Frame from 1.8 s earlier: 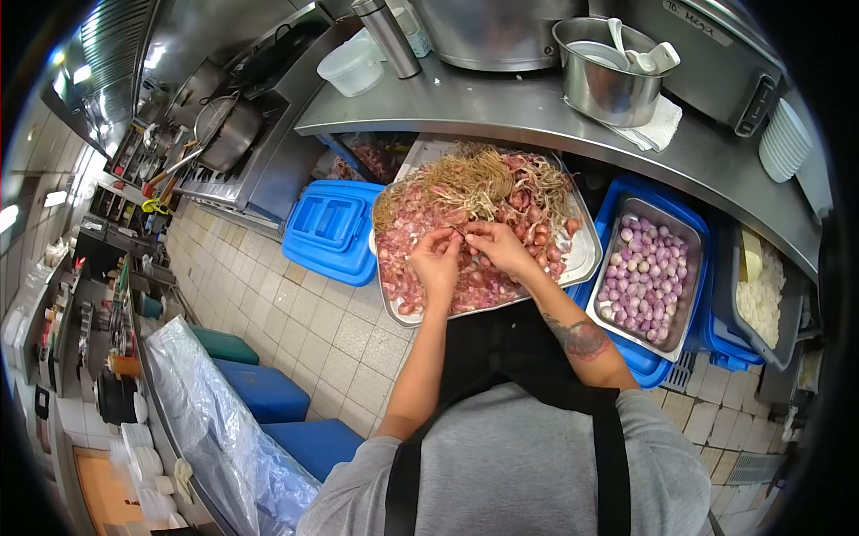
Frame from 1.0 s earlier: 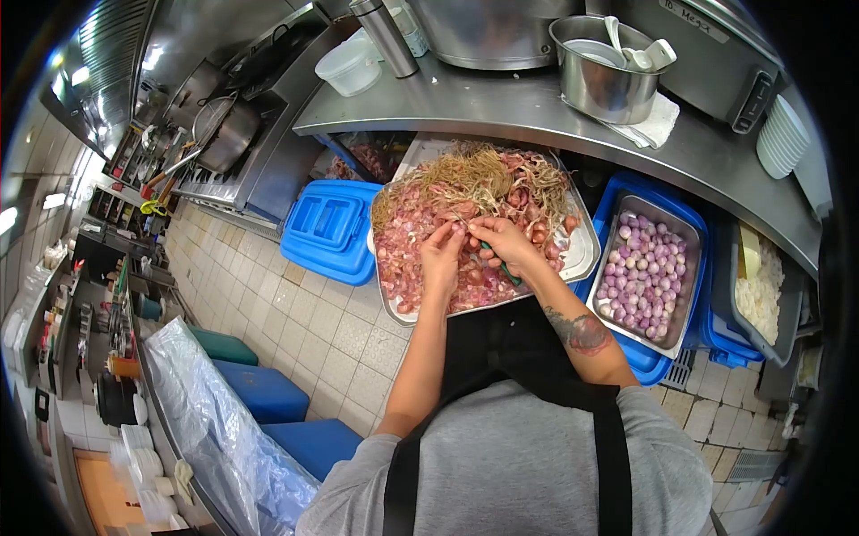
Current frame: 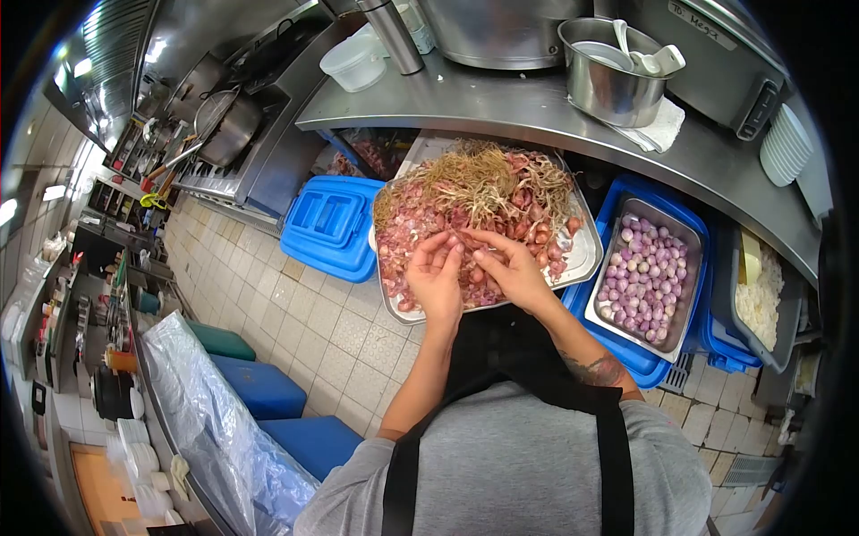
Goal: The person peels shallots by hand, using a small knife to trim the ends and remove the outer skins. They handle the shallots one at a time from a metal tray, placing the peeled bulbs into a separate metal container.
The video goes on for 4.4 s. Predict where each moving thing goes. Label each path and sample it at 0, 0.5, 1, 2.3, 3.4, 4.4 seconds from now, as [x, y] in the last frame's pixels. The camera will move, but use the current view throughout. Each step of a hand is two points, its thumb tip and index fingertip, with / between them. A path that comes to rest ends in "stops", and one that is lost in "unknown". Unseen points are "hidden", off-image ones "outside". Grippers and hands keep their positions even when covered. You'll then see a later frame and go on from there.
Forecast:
small green-handled paring knife: [478, 247] [493, 246] [499, 269] [475, 261] [476, 260] [479, 254]
left hand: [457, 247]/[444, 234] [469, 254]/[457, 239] [469, 251]/[469, 234] [459, 265]/[451, 245] stops
right hand: [476, 258]/[465, 236] [482, 249]/[476, 245] [489, 245]/[485, 248] [477, 268]/[463, 245] [480, 271]/[466, 245] [483, 258]/[466, 239]

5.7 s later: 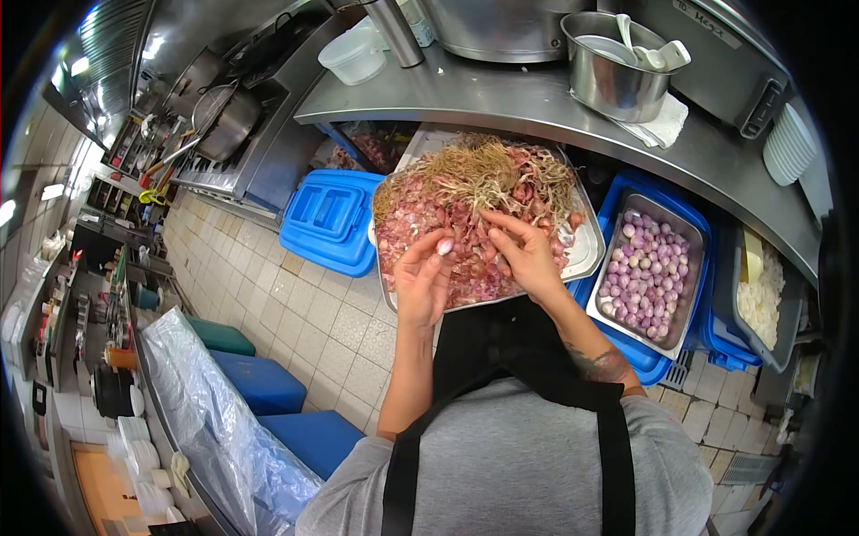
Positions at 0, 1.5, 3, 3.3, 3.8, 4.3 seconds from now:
small green-handled paring knife: [497, 228] [482, 250] [481, 261] [480, 252] [474, 254] [481, 260]
left hand: [441, 257]/[439, 232] [441, 247]/[437, 234] [450, 253]/[450, 231] [452, 254]/[452, 235] stops
right hand: [493, 231]/[481, 211] [486, 261]/[472, 232] [481, 269]/[465, 240] [486, 259]/[469, 236] stops

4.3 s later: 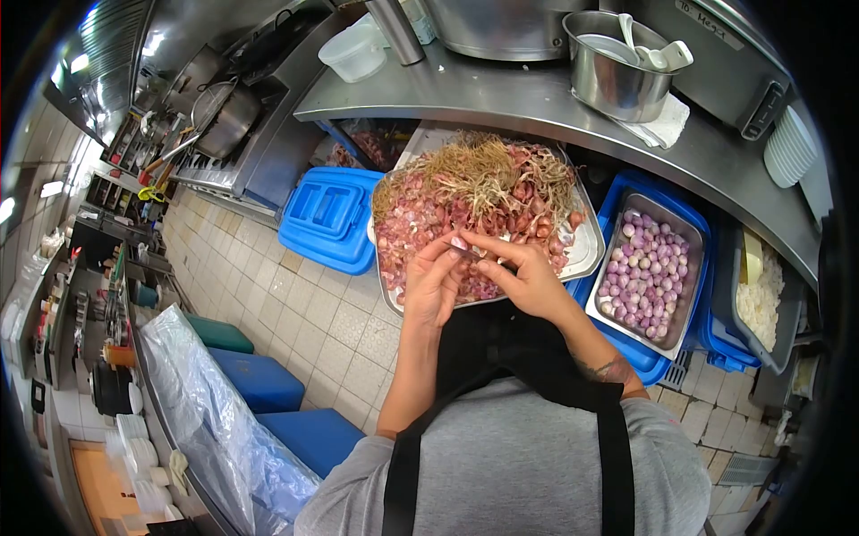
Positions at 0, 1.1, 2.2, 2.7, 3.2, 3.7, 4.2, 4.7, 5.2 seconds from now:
small green-handled paring knife: [481, 259] [480, 252] [498, 233] [479, 261] [502, 230] [478, 256] [479, 252] [475, 259] [477, 260]
right hand: [483, 261]/[469, 235] [486, 260]/[473, 231] [494, 239]/[483, 216] [486, 269]/[467, 245] [498, 238]/[488, 214] [480, 266]/[467, 238] [483, 260]/[469, 234] [482, 266]/[466, 239] [482, 267]/[466, 240]

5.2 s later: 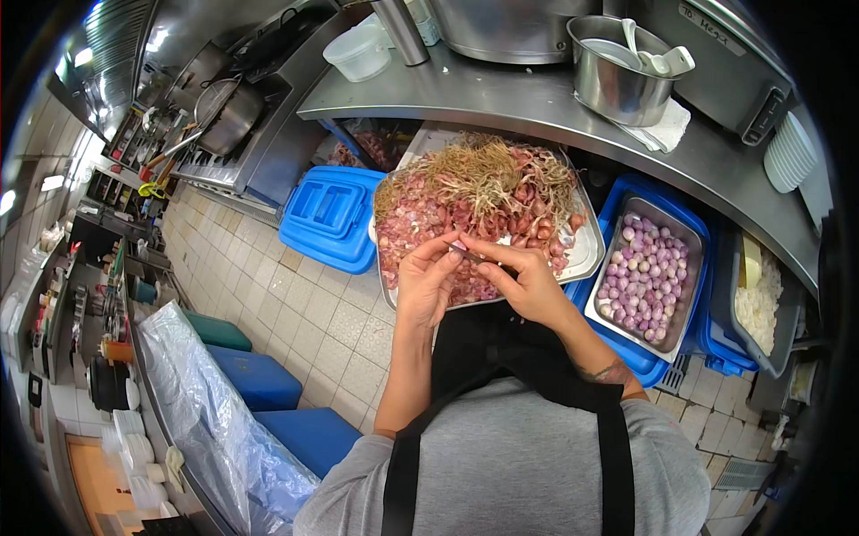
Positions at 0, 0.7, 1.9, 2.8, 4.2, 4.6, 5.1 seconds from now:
small green-handled paring knife: [479, 259] [500, 240] [499, 266] [493, 269] [515, 261] hidden hidden
small purple shallot: [458, 247] [457, 246] [462, 250] [459, 245] [470, 250] [629, 253] hidden
left hand: [456, 254]/[454, 232] [459, 257]/[452, 229] [464, 261]/[455, 240] [456, 254]/[451, 231] [463, 255]/[463, 234] [625, 265]/[618, 231] outside
right hand: [484, 266]/[469, 239] [500, 244]/[493, 220] [492, 253]/[475, 235] [489, 258]/[469, 243] [511, 243]/[499, 226] [523, 283]/[525, 264] [525, 271]/[537, 244]

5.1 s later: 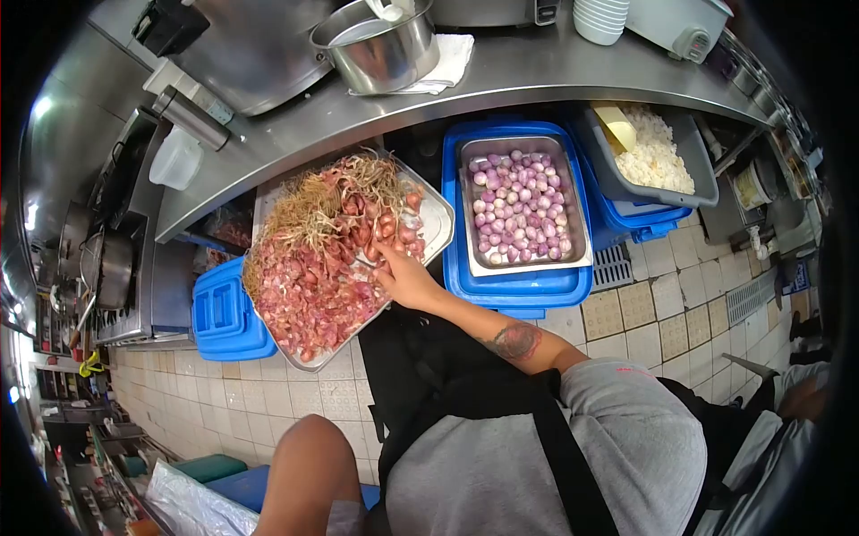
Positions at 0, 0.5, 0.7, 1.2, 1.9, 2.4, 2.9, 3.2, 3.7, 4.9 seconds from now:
small green-handled paring knife: hidden hidden hidden hidden [314, 281] [337, 283] [303, 289] [299, 291] [318, 298] [295, 308]
small purple shallot: hidden hidden hidden [302, 276] [302, 290] [295, 287] [287, 290] [290, 292] [299, 296] [282, 304]

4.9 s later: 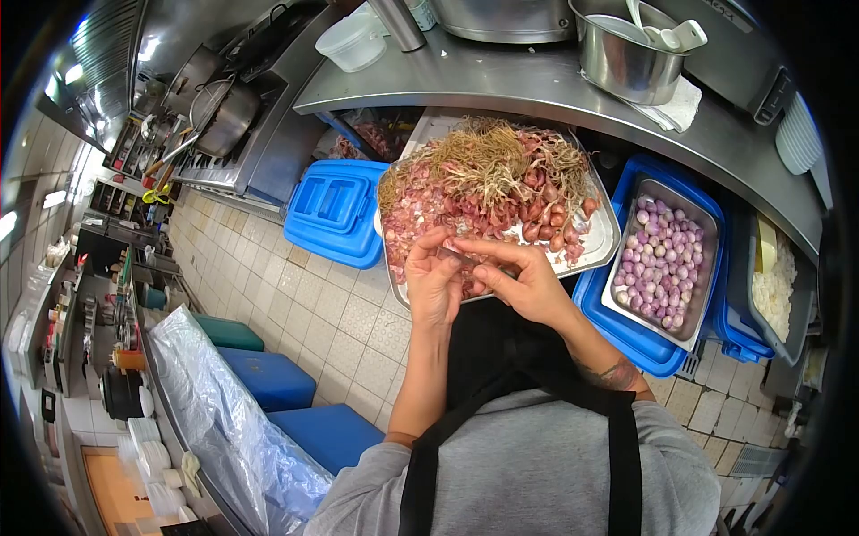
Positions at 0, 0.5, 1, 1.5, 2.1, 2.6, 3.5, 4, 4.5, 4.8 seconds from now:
small green-handled paring knife: [476, 261] [477, 261] [495, 224] [479, 258] [494, 231] [473, 257] [474, 257] [469, 248] stops
left hand: [457, 262]/[440, 235] [458, 264]/[440, 242] [459, 264]/[452, 233] [454, 255]/[448, 230] [459, 257]/[441, 218] [451, 254]/[442, 232] [451, 254]/[440, 229] [454, 250]/[443, 230] [455, 249]/[442, 222] [458, 249]/[445, 223]
right hand: [479, 277]/[460, 244] [482, 270]/[462, 245] [497, 232]/[486, 211] [487, 268]/[467, 243] [494, 240]/[476, 218] [482, 261]/[463, 233] [483, 264]/[464, 235] [479, 256]/[463, 232] stops

